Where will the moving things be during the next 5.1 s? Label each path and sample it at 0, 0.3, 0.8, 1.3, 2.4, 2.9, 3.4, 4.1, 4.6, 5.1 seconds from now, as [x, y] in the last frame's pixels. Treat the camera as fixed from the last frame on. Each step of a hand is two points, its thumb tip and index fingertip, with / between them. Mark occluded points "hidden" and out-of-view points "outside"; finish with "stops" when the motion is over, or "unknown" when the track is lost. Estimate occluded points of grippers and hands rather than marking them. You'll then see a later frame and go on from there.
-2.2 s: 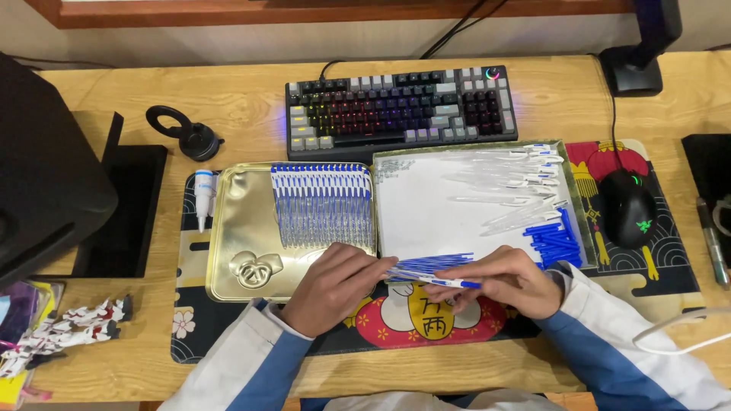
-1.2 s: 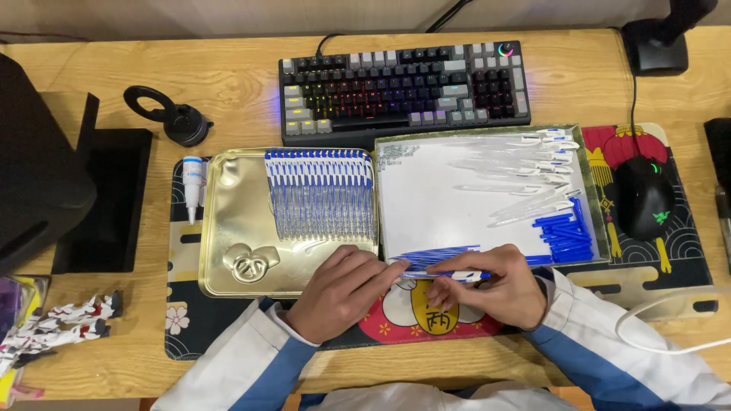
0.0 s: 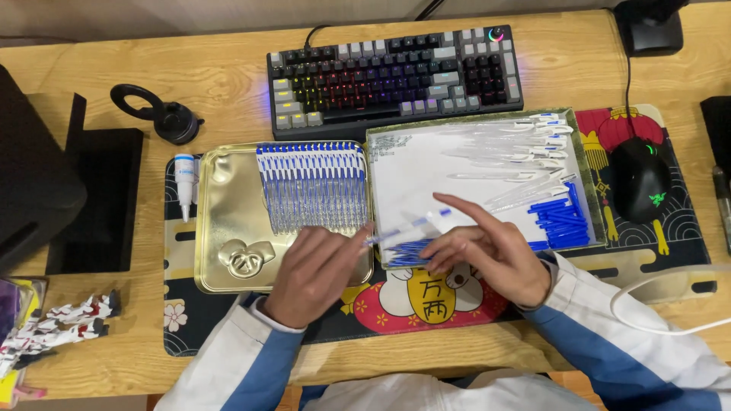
blue and white retractable pen: [408, 227] [262, 181] [264, 193] stops
clear pen barrel with white clip: [498, 176] [498, 176] [498, 176] [498, 176] [507, 179] [441, 208] [410, 245] [393, 217] [390, 216] [373, 201]
left hand: [357, 253]/[370, 233] [267, 213]/[254, 179] [280, 214]/[260, 186] [272, 212]/[258, 193] [262, 201]/[258, 175] [288, 210]/[299, 182] [358, 251]/[380, 235] [354, 242]/[365, 225] [354, 239]/[363, 224] [339, 230]/[347, 212]
right hand: [453, 246]/[432, 197] [462, 221]/[451, 172] [486, 201]/[483, 144] [489, 193]/[476, 166] [510, 184]/[508, 174] [465, 215]/[456, 208] [429, 249]/[422, 241] [452, 207]/[446, 185] [453, 189]/[447, 170] [450, 176]/[444, 166]

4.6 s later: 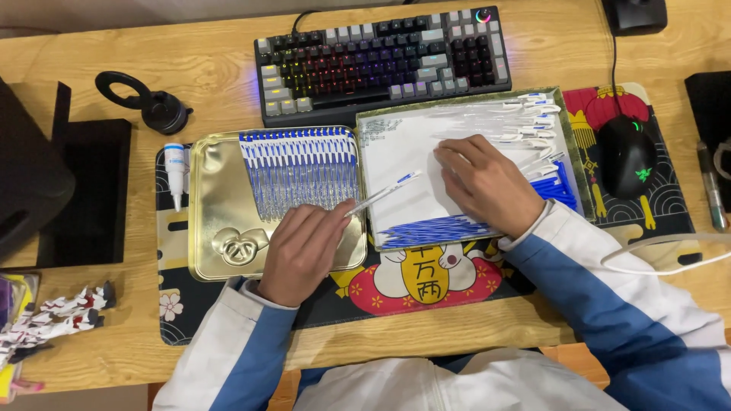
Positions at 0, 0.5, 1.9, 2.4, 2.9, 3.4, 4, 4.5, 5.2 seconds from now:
clear pen barrel with white clip: [380, 195] [364, 181] [363, 179] [361, 178] [362, 177] [359, 176] [362, 182] stops
left hand: [346, 220]/[354, 204] [331, 212]/[338, 193] [329, 211]/[333, 194] [330, 211]/[335, 194] [324, 212]/[332, 194] stops
right hand: [443, 170]/[437, 151] [440, 157]/[434, 147] [406, 169]/[402, 162] [410, 172]/[411, 169] [406, 147]/[398, 141] [407, 156]/[398, 151] [408, 150]/[397, 149] [411, 150]/[398, 150] [408, 154]/[391, 150]

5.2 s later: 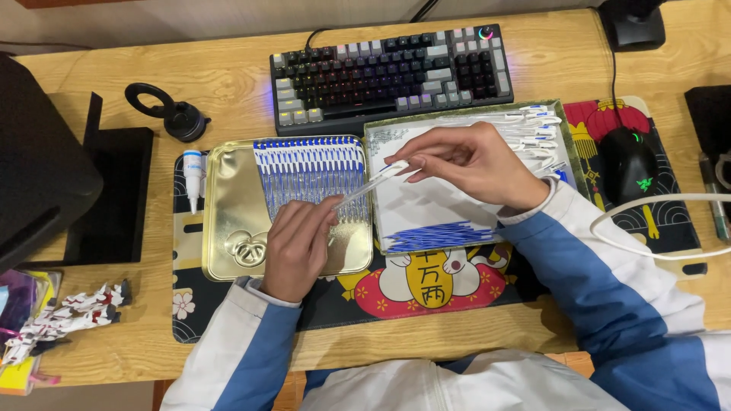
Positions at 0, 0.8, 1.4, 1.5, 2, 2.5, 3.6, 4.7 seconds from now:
clear pen barrel with white clip: [369, 186] [362, 191] [366, 191] [366, 190] [358, 186] [359, 184] [364, 193] [343, 208]
thin blue ink refill: hidden hidden [430, 238] [430, 236] [451, 175] [465, 140] [453, 149] [389, 176]
right hand: [412, 159]/[396, 155] [412, 204]/[398, 191] [423, 235]/[425, 231] [423, 233]/[425, 232] [454, 163]/[438, 164] [473, 140]/[437, 152] [456, 147]/[430, 164] [539, 229]/[532, 225]

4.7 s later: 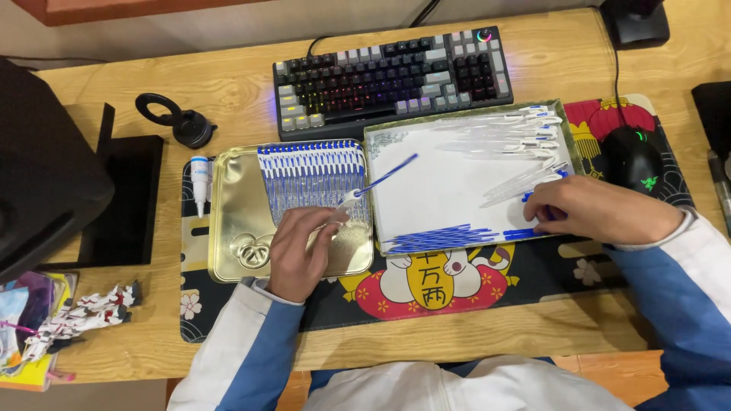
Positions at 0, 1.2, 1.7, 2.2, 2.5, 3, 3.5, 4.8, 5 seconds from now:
clear pen barrel with white clip: [340, 209] [359, 208] [369, 212] [369, 211] [369, 209] [368, 207] [370, 209] [371, 202] [372, 203]
thin blue ink refill: [385, 177] [359, 208] [364, 213] [364, 214] [363, 211] [362, 209] stops
blue pen plunger: hidden [456, 158] [423, 182] stops
left hand: [334, 225]/[335, 212] [346, 226]/[347, 210] [348, 227]/[351, 212] [347, 226]/[350, 211] [345, 225]/[348, 210] [343, 223]/[345, 208] stops
right hand: [539, 229]/[532, 225] [474, 159]/[473, 143] [443, 180]/[438, 174] [446, 184]/[437, 179] [449, 179]/[442, 178] [448, 178]/[441, 179] [448, 181]/[436, 179] [453, 179]/[441, 176] [447, 187]/[435, 179]

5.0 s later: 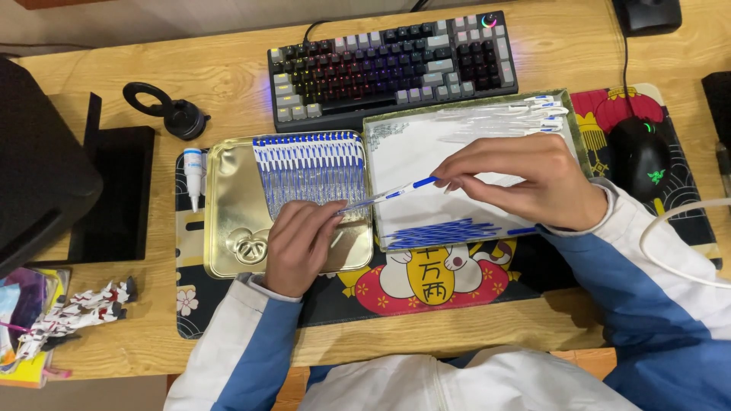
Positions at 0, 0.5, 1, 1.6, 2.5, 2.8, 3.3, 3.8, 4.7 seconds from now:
clear pen barrel with white clip: [372, 200] [375, 201] [375, 206] [386, 222] [393, 219] [352, 168] [228, 182] [253, 188] [255, 188]
thin blue ink refill: [365, 202] [369, 203] [369, 207] [380, 222] [387, 220] [352, 168] [228, 182] hidden hidden
blue pen plunger: [425, 182] [428, 180] [435, 188] [434, 221] [442, 208] [377, 132] [231, 142] [250, 149] hidden
left hand: [339, 219]/[342, 204] [337, 220]/[341, 208] [337, 221]/[341, 206] [345, 226]/[354, 211] [354, 230]/[363, 215] [324, 214]/[331, 186] [230, 205]/[225, 184] [253, 210]/[247, 193] [249, 180]/[247, 162]
right hand: [452, 186]/[440, 178] [455, 184]/[440, 181] [446, 197]/[429, 184] [440, 222]/[405, 221] [403, 223]/[387, 215] [416, 188]/[403, 143] [452, 159]/[437, 158] [446, 165]/[436, 168] [444, 173]/[443, 174]

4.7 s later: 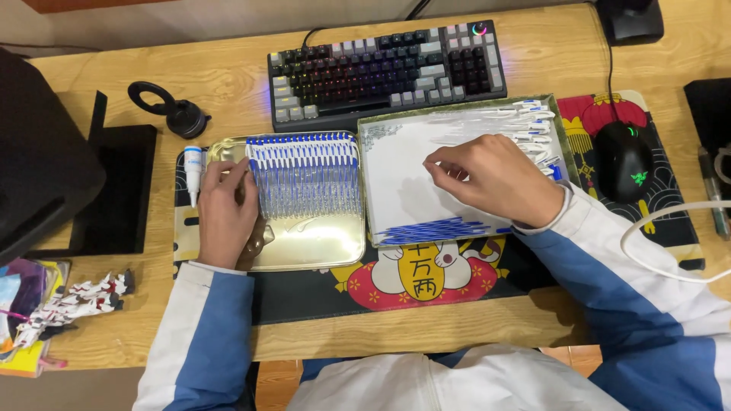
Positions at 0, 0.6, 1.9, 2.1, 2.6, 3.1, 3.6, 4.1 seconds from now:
clear pen barrel with white clip: hidden hidden hidden hidden hidden [458, 135] [439, 167] [378, 199]
left hand: [247, 176]/[246, 159] [251, 178]/[252, 159] [254, 180]/[259, 157] [253, 178]/[257, 157] [257, 180]/[260, 158] [251, 178]/[258, 157] [238, 175]/[249, 157] [360, 214]/[371, 198]
right hand: [432, 169]/[432, 171] [430, 174]/[428, 171] [473, 173]/[479, 165] [476, 167]/[478, 160] [470, 159]/[470, 143] [469, 159]/[469, 152] [437, 170]/[441, 168] [387, 206]/[381, 201]

